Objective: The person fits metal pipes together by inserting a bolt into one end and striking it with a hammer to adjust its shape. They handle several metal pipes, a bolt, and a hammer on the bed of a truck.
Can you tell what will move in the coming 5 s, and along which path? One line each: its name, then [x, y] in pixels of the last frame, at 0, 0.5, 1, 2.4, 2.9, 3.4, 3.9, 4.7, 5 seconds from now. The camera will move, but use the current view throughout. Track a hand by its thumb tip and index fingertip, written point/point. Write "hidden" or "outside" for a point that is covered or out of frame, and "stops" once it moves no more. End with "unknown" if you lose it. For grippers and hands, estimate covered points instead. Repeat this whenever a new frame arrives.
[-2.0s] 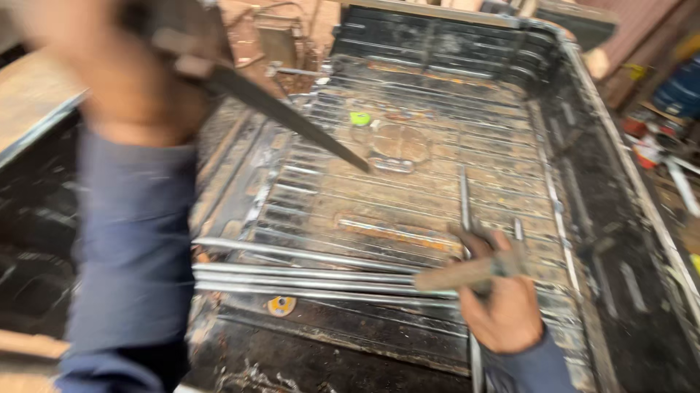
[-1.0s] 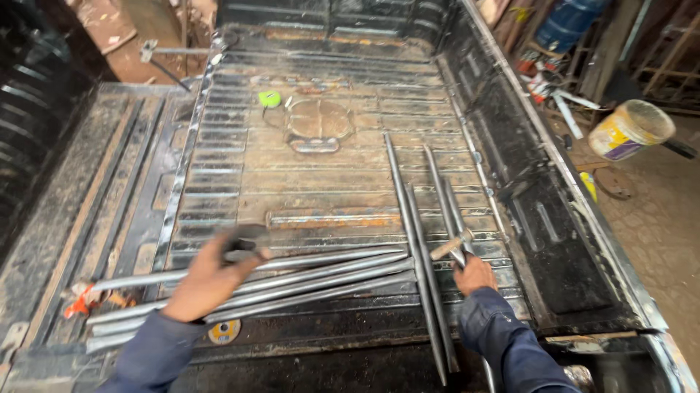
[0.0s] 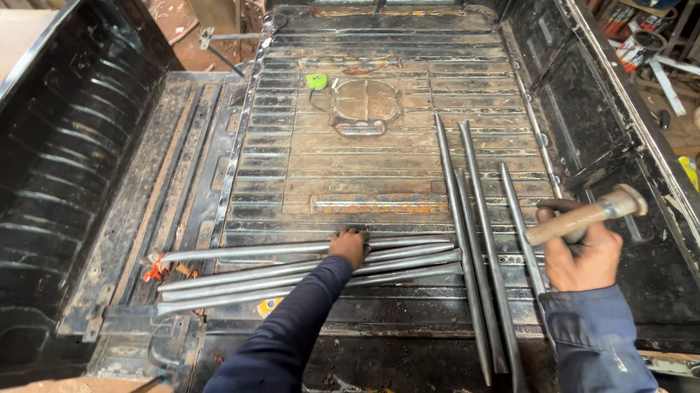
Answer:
hammer with a bolt head: [575, 231] [617, 234] [585, 245] outside outside outside [438, 362] outside [529, 366]
steel pipe with notched ends: [306, 248] [321, 232] [313, 237] outside outside outside outside outside outside
left hand: [370, 248]/[364, 238] [369, 228]/[376, 213] [353, 224]/[342, 215] [341, 292]/[336, 270] [343, 291]/[339, 268] [349, 282]/[344, 265] [351, 286]/[349, 264] [356, 290]/[354, 268] [352, 300]/[350, 266]
right hand: [542, 216]/[546, 207] [584, 213]/[588, 212] [576, 250]/[581, 222] outside/[468, 352] outside/[452, 356] [453, 357]/[433, 346] [446, 388]/[422, 368] [485, 382]/[470, 351] [503, 343]/[464, 328]

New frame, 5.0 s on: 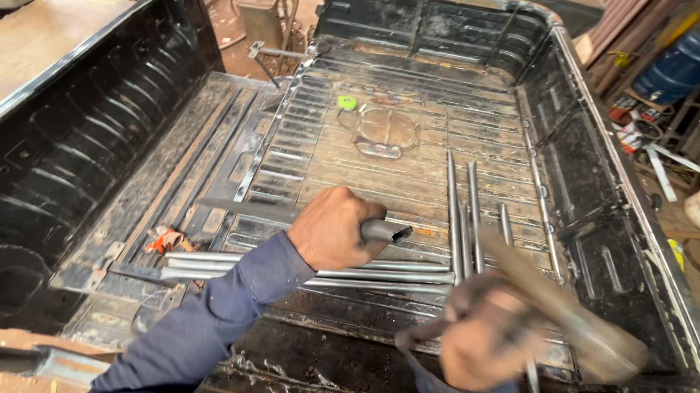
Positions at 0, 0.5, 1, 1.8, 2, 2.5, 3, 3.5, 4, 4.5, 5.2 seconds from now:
hammer with a bolt head: [514, 311] [567, 320] [502, 290] [596, 313] [540, 289] [561, 337] [497, 341] [497, 338] [452, 294] [476, 267] [465, 250]
steel pipe with notched ends: [312, 218] [313, 217] [326, 218] [320, 214] [317, 216] [315, 220] [315, 214] [313, 217] [304, 216] [274, 90] [405, 195]
left hand: [380, 245]/[381, 220] [369, 248]/[376, 228] [378, 253]/[389, 235] [381, 256]/[385, 240] [379, 256]/[380, 246] [375, 261]/[378, 246] [376, 256]/[382, 242] [379, 249]/[382, 236] [372, 245]/[373, 232] [309, 107]/[286, 86] [197, 165]/[210, 168]
right hand: [496, 289]/[465, 285] [493, 286]/[479, 273] [521, 282]/[478, 257] [626, 321]/[575, 270] [514, 286]/[494, 261] [591, 318]/[559, 293] [471, 318]/[482, 295] [447, 307]/[445, 282] [431, 276]/[429, 254] [432, 242]/[442, 224] [489, 211]/[479, 209]

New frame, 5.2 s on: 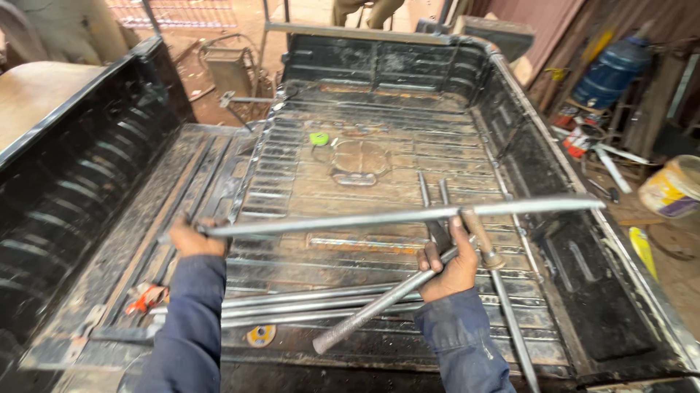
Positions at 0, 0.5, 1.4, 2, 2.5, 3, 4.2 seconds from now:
hammer with a bolt head: [443, 260] [422, 260] [499, 223] [457, 278] [425, 271] [435, 271] [494, 264]
steel pipe with notched ends: [383, 217] [455, 234] [272, 205] [267, 236] [275, 239] [290, 230] [295, 224]
left hand: [182, 214]/[194, 216] [359, 209]/[358, 174] [350, 209]/[340, 199] [353, 235]/[350, 230] [357, 243]/[353, 239] [363, 230]/[360, 222] [366, 218]/[358, 210]
right hand: [458, 221]/[449, 221] [428, 240]/[429, 239] [529, 204]/[510, 197] [443, 290]/[459, 258] [409, 281]/[416, 270] [411, 289]/[415, 258] [452, 269]/[448, 260]

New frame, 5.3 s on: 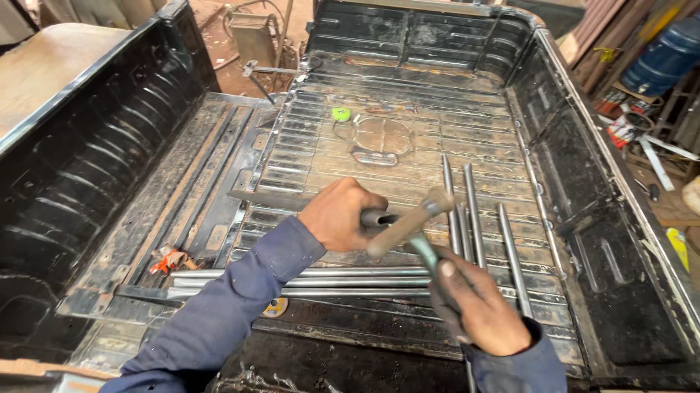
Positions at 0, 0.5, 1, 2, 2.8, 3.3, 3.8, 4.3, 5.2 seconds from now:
hammer with a bolt head: [427, 251] [474, 218] [538, 263] [430, 254] [452, 266] [529, 264] [523, 265] [565, 234] [565, 300]
steel pipe with notched ends: [312, 206] [316, 206] [306, 204] [295, 195] [318, 175] [516, 224] [501, 245] [492, 267] [492, 267]
steel pipe with notched ends: [317, 272] [317, 272] [317, 272] [317, 272] [317, 272] [317, 272] [317, 272] [317, 272] [336, 240]
left hand: [381, 232]/[380, 217] [379, 236]/[383, 220] [383, 218]/[378, 208] [365, 196]/[365, 184] [253, 74]/[249, 72] [312, 253]/[299, 247] [311, 271]/[308, 269] [363, 271]/[359, 265] [429, 235]/[413, 230]
right hand: [457, 255]/[434, 258] [479, 239]/[438, 234] [494, 264]/[496, 239] [411, 269]/[425, 252] [439, 265]/[444, 225] [516, 267]/[527, 267] [513, 266]/[526, 271] [532, 227]/[536, 218] [538, 287]/[543, 282]

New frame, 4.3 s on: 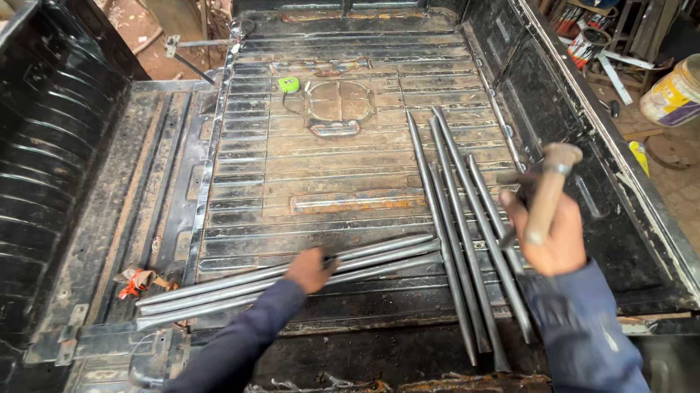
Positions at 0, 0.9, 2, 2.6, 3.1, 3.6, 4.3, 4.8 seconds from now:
hammer with a bolt head: [541, 202] [546, 267] [537, 318] [473, 295] [416, 274] [419, 243] [387, 276] [419, 271]
steel pipe with notched ends: [284, 270] [300, 240] [204, 261] [229, 255] [229, 255] [227, 254] [204, 256] [218, 244]
left hand: [337, 263]/[333, 256] [400, 212]/[383, 208] [304, 247]/[281, 227] [307, 242]/[297, 226] [306, 242]/[296, 226] [310, 246]/[301, 235] [296, 232]/[289, 222] [298, 222]/[290, 212]
right hand: [506, 199]/[508, 187] [518, 257]/[521, 250] [422, 300]/[440, 262] [433, 299]/[444, 251] [405, 289]/[391, 272] [415, 264]/[382, 260] [364, 292]/[364, 281] [387, 287]/[377, 270]

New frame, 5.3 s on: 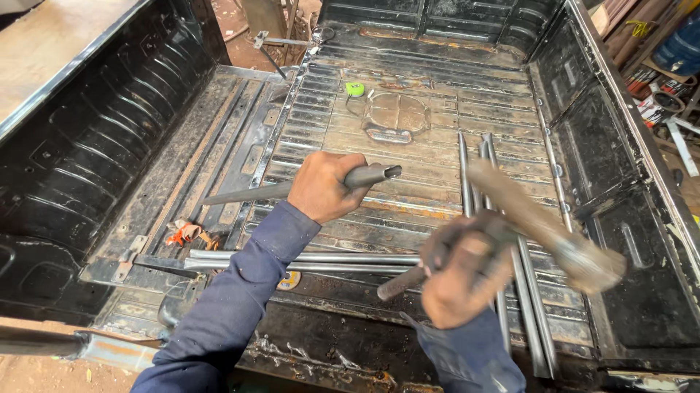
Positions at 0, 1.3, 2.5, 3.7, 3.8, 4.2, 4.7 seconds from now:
hammer with a bolt head: [498, 235] [432, 208] [522, 186] [462, 212] [477, 207] [477, 207] [525, 215]
steel pipe with notched ends: [303, 187] [294, 187] [325, 185] [306, 190] [306, 191] [304, 195] [302, 196]
left hand: [368, 182]/[365, 172] [367, 181]/[363, 170] [382, 226]/[391, 204] [374, 199]/[367, 188] [375, 196]/[367, 186] [376, 193]/[368, 181] [376, 192]/[370, 180]
right hand: [458, 232]/[448, 220] [421, 216]/[417, 209] [517, 206]/[489, 213] [470, 221]/[444, 227] [476, 217]/[446, 226] [475, 213]/[445, 227] [496, 220]/[480, 208]

